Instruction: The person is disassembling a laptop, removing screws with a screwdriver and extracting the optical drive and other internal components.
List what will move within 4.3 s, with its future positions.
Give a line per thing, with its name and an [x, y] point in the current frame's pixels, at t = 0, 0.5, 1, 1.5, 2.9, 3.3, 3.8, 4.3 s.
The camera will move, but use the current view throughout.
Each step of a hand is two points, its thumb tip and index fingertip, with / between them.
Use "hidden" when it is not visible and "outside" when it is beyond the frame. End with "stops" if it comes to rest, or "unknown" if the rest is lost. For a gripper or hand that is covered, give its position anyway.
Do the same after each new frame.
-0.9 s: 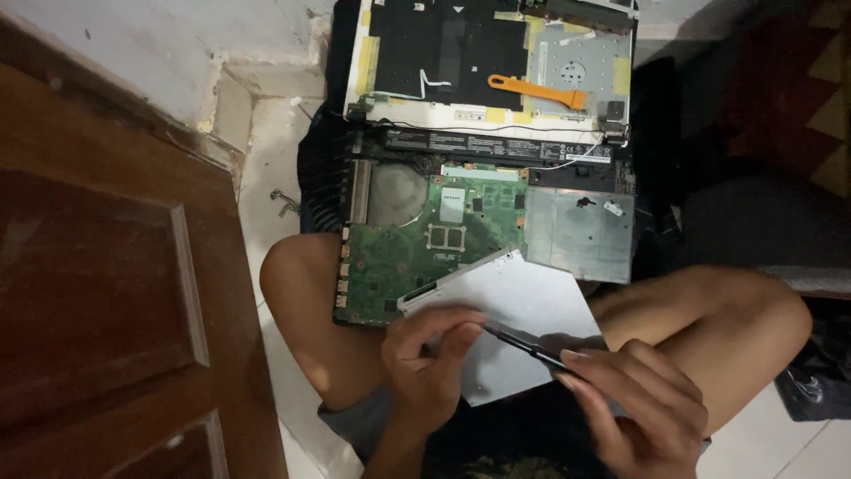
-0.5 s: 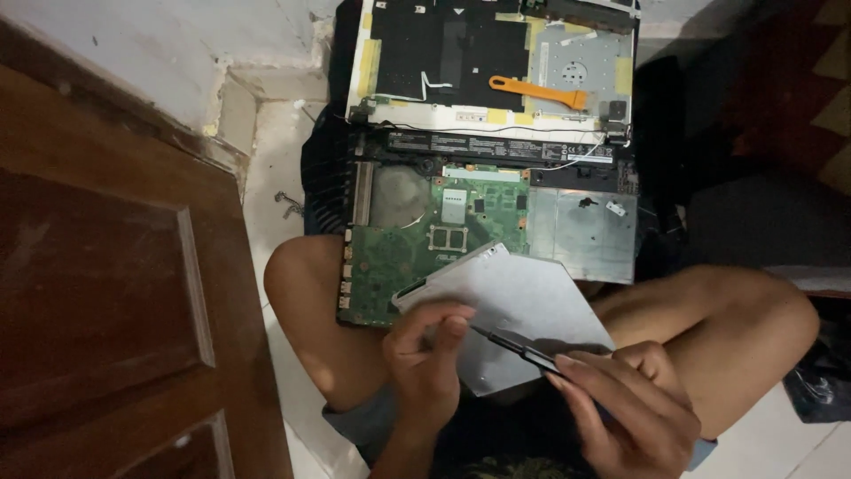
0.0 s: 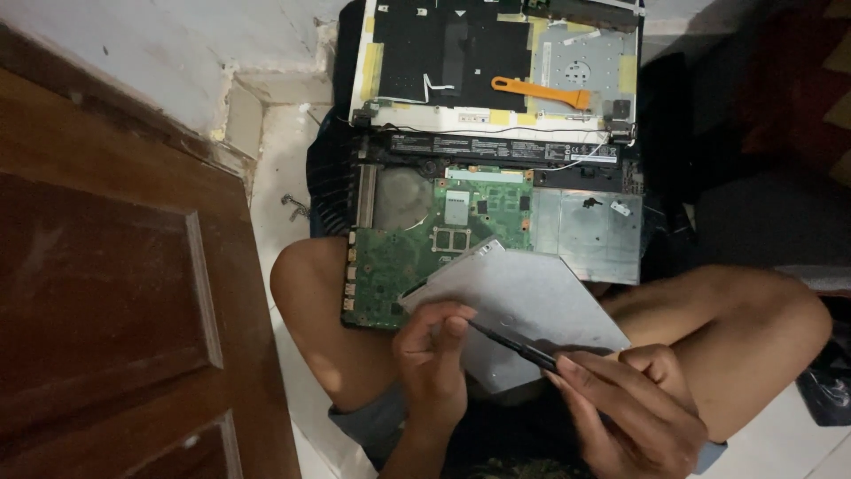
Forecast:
silver optical drive: [513, 311] [513, 310] [512, 308] [511, 303] [493, 306] [492, 310] [495, 303] [494, 302]
black screwdriver: [533, 354] [531, 354] [532, 350] [535, 343] [616, 303] [606, 303] [598, 295] [595, 296]
left hand: [455, 316]/[471, 314] [454, 315]/[470, 314] [456, 315]/[472, 311] [471, 319]/[481, 315] [481, 325]/[472, 310] stops
right hand: [551, 369]/[560, 363] [547, 369]/[556, 361] [549, 363]/[557, 353] [548, 360]/[548, 342] [649, 331]/[643, 305] [627, 327]/[627, 299] [628, 324]/[620, 291] [624, 327]/[615, 294]

